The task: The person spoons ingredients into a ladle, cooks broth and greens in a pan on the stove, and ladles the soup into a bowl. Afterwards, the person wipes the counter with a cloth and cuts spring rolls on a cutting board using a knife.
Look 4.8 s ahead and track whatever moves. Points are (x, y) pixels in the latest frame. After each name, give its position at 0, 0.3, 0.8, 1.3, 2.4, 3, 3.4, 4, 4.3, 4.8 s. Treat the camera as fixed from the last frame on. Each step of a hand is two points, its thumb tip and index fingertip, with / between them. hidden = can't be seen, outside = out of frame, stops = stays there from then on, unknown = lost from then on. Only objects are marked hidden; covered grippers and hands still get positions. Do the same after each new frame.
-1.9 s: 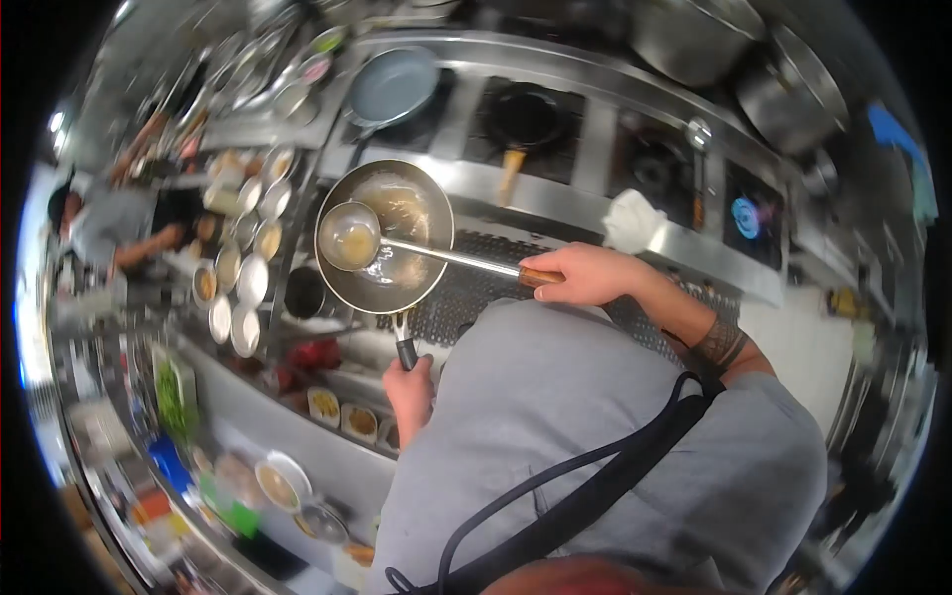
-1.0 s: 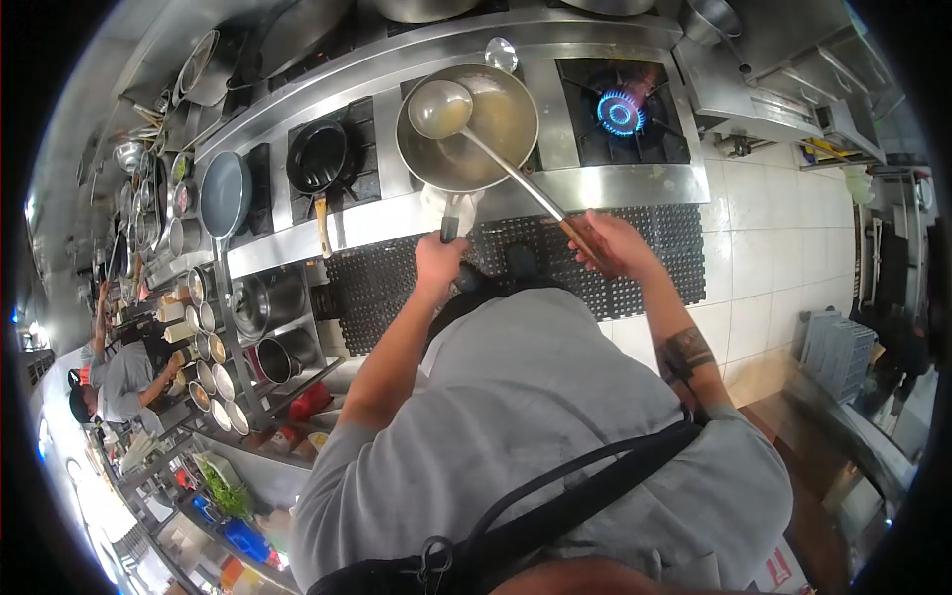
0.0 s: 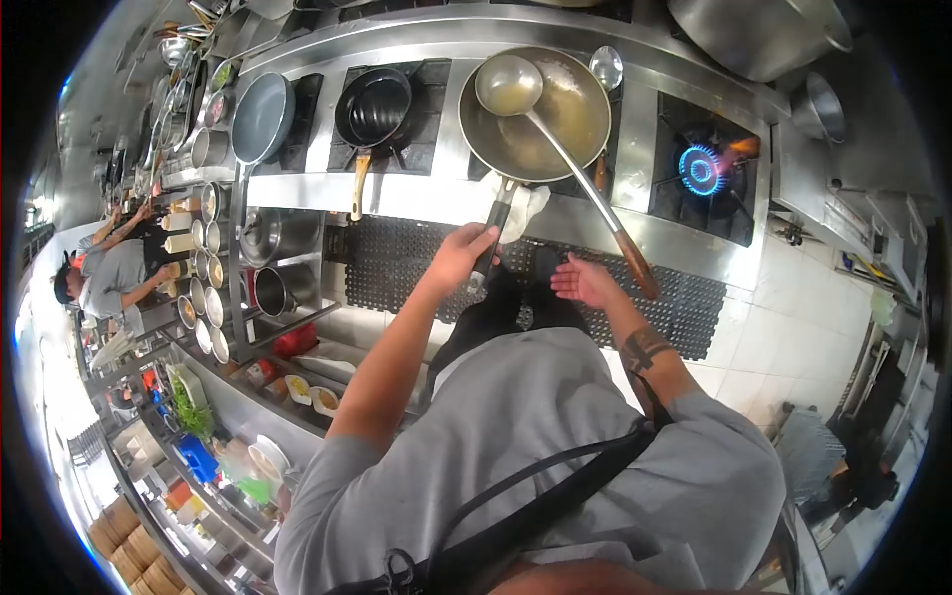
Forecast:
left hand: (494, 227)/(496, 239) (470, 215)/(492, 233) (439, 328)/(429, 338) (454, 311)/(446, 313) (391, 360)/(392, 360) (301, 362)/(307, 362) (149, 438)/(149, 430) (152, 446)/(155, 439) (170, 463)/(174, 460) (180, 464)/(183, 470)
right hand: (573, 252)/(566, 268) (591, 260)/(597, 263) (587, 249)/(588, 246) (587, 252)/(582, 255) (459, 295)/(465, 289) (328, 299)/(341, 291) (267, 310)/(274, 301) (231, 313)/(238, 304) (213, 335)/(221, 327) (248, 395)/(255, 392)

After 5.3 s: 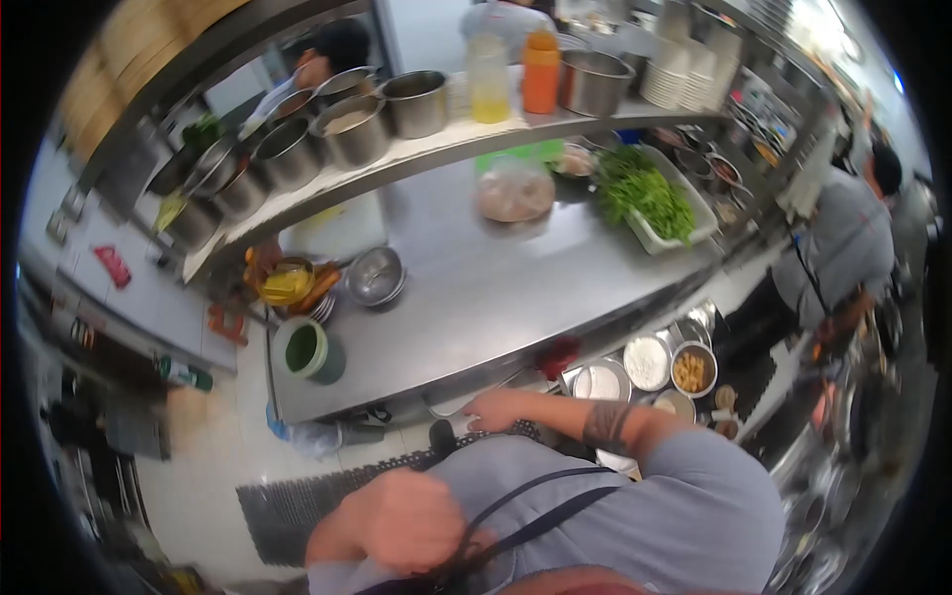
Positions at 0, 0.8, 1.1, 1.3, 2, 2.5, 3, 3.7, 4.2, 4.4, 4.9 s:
white cloth: outside outside outside outside outside outside outside (395, 547) (334, 376) (288, 395) (412, 353)
left hand: (483, 536)/(447, 537) (429, 466)/(418, 447) (383, 461)/(379, 446) (354, 450)/(351, 440) (377, 433)/(386, 420) (439, 480)/(455, 469) (403, 543)/(418, 538) (289, 498)/(304, 493) (233, 470)/(242, 462) (242, 479)/(251, 471) (253, 497)/(261, 490)
right hand: (471, 430)/(473, 418) (495, 438)/(498, 435) (483, 428)/(487, 424) (467, 436)/(475, 433) (469, 474)/(476, 474) outside outside (388, 556)/(401, 561) (312, 383)/(322, 363) (285, 416)/(275, 395) (385, 347)/(392, 329)

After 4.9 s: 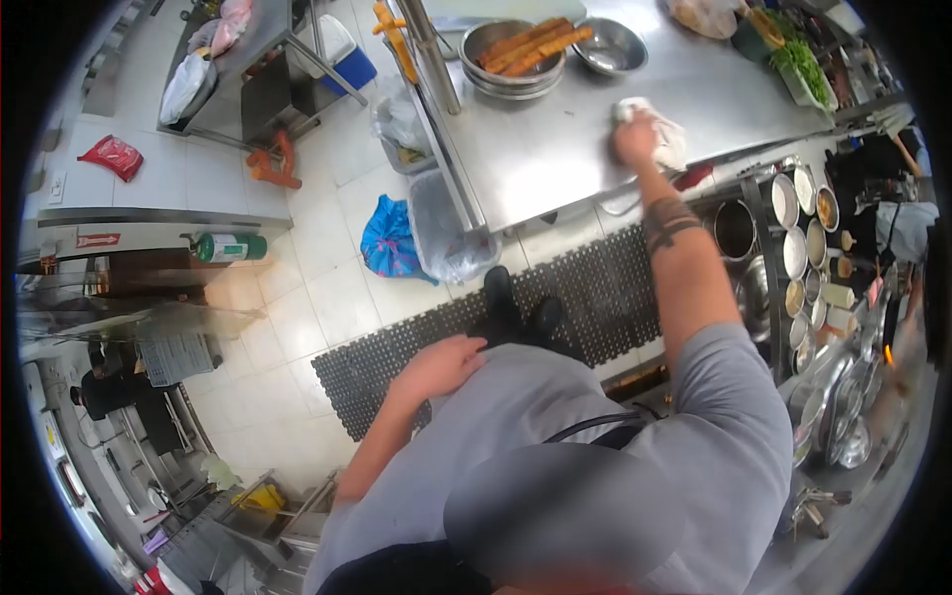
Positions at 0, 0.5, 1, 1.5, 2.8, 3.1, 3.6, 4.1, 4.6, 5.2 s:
white cloth: (654, 134) (547, 186) (614, 136) (623, 136) (614, 135) (596, 133) (579, 152) (572, 154) (568, 153) (563, 152)
left hand: (481, 360)/(483, 343) (499, 243)/(505, 230) (549, 31)/(547, 15) (585, 27)/(563, 20) outside outside outside (264, 401)/(251, 376) (313, 398)/(314, 391) (323, 415)/(326, 416)
right hand: (619, 125)/(625, 106) (572, 211)/(548, 188) (624, 163)/(614, 135) (636, 168)/(617, 139) (626, 162)/(606, 143) (590, 161)/(578, 137) (561, 160)/(570, 136) (553, 157)/(569, 136) (517, 149)/(532, 149) (272, 281)/(273, 275)

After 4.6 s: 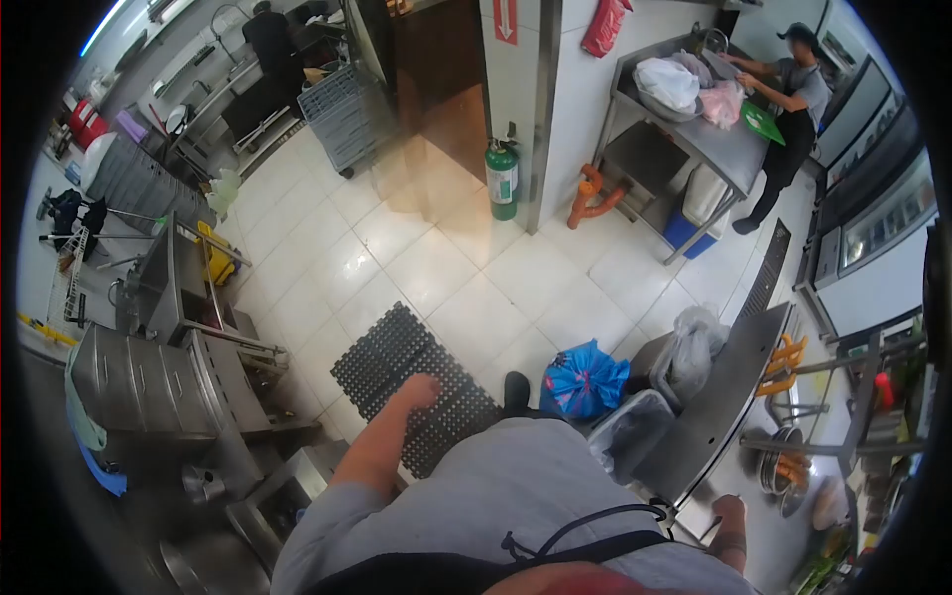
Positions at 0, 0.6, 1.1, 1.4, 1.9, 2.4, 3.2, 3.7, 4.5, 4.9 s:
knife with yellow handle: (792, 398) (792, 398) (792, 398) (792, 398) (792, 398) (792, 398) (797, 393) (845, 363) (843, 326) (831, 303)
crumpled white rag: hidden hidden hidden hidden (852, 467) (852, 467) (852, 467) (852, 467) (835, 402) (836, 419)
left hand: (430, 400)/(435, 395) (393, 391)/(392, 393) (446, 212)/(444, 216) (579, 205)/(589, 201) (705, 217)/(703, 220) (766, 249)/(764, 250) (823, 304)/(820, 304) (856, 396)/(856, 402) (835, 407)/(833, 407) (843, 411)/(837, 419)
right hand: (727, 498)/(728, 504) (562, 333)/(563, 325) (611, 382)/(604, 392) (725, 336)/(721, 342) (835, 325)/(838, 329) (811, 346)/(812, 358) (796, 371)/(794, 387) (841, 346)/(844, 362) (847, 311)/(838, 318) (834, 289)/(826, 296)

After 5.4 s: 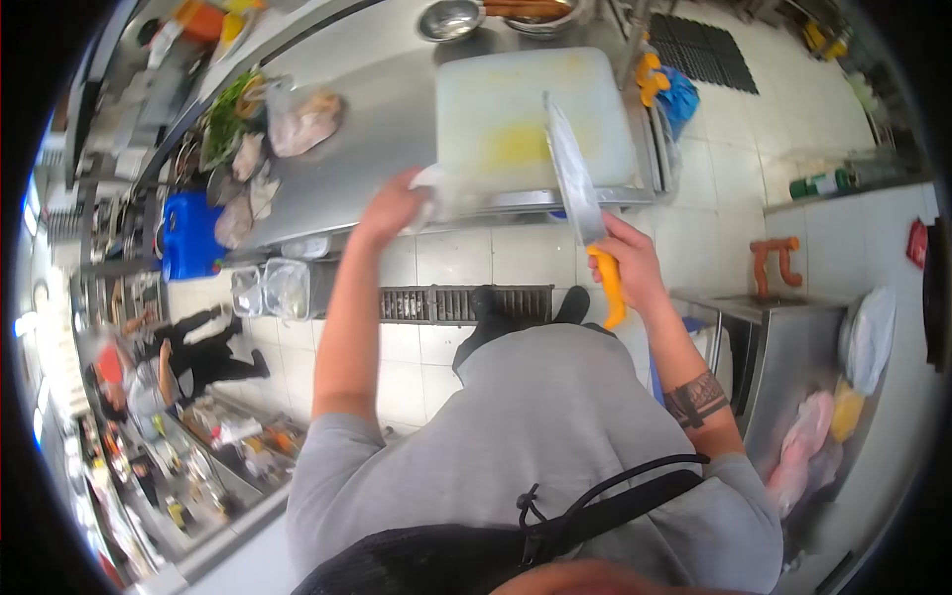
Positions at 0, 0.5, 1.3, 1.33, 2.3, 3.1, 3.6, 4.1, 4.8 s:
bunch of fried spring rolls: (527, 7) (527, 7) (527, 7) (527, 7) (527, 7) (527, 7) hidden hidden (541, 105)
knife with yellow handle: (580, 201) (439, 255) (562, 206) (568, 200) (604, 160) (581, 122) (587, 106) (610, 112) (647, 117)
crumpled white rag: (434, 196) (407, 207) (273, 198) stops
left hand: (430, 192)/(429, 178) (384, 210)/(388, 197) (438, 253)/(438, 250) (461, 249)/(460, 245) (538, 222)/(539, 227) (391, 172)/(395, 189) (529, 28)/(525, 16) (540, 31)/(537, 24) (542, 124)/(535, 104)
right hand: (598, 246)/(590, 215) (471, 270)/(468, 246) (586, 250)/(591, 238) (593, 243)/(598, 232) (652, 200)/(657, 197) (620, 173)/(630, 174) (620, 158)/(625, 161) (643, 162)/(652, 168) (649, 168)/(654, 170)

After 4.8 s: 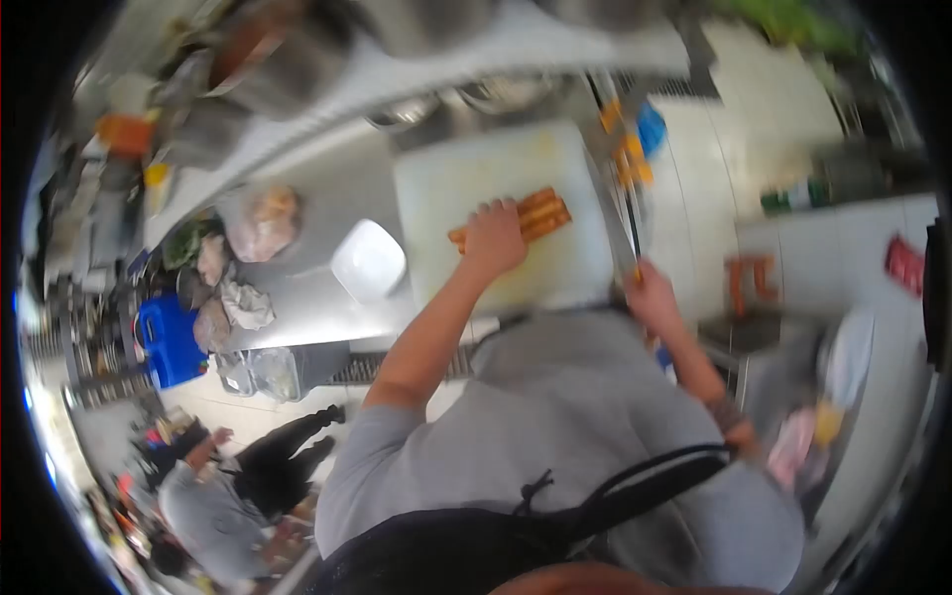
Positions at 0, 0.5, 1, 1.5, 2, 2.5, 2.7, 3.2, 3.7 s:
bunch of fried spring rolls: (513, 220) (528, 243) (514, 254) (520, 251) (509, 255) (510, 251) (509, 252) (511, 252) (521, 241)
knife with yellow handle: (628, 226) (571, 225) (531, 252) (534, 270) (506, 221) (521, 290) (488, 253) (540, 236) (545, 235)
left hand: (515, 236)/(505, 210) (536, 269)/(523, 224) (508, 279)/(488, 240) (514, 272)/(508, 240) (500, 278)/(485, 241) (495, 284)/(482, 254) (494, 284)/(482, 254) (514, 272)/(499, 238) (540, 252)/(530, 220)
right hand: (628, 278)/(633, 274) (588, 283)/(594, 270) (569, 308)/(576, 305) (568, 328)/(571, 322) (545, 287)/(549, 278) (564, 346)/(567, 339) (531, 308)/(533, 301) (575, 300)/(581, 295) (578, 293)/(581, 284)

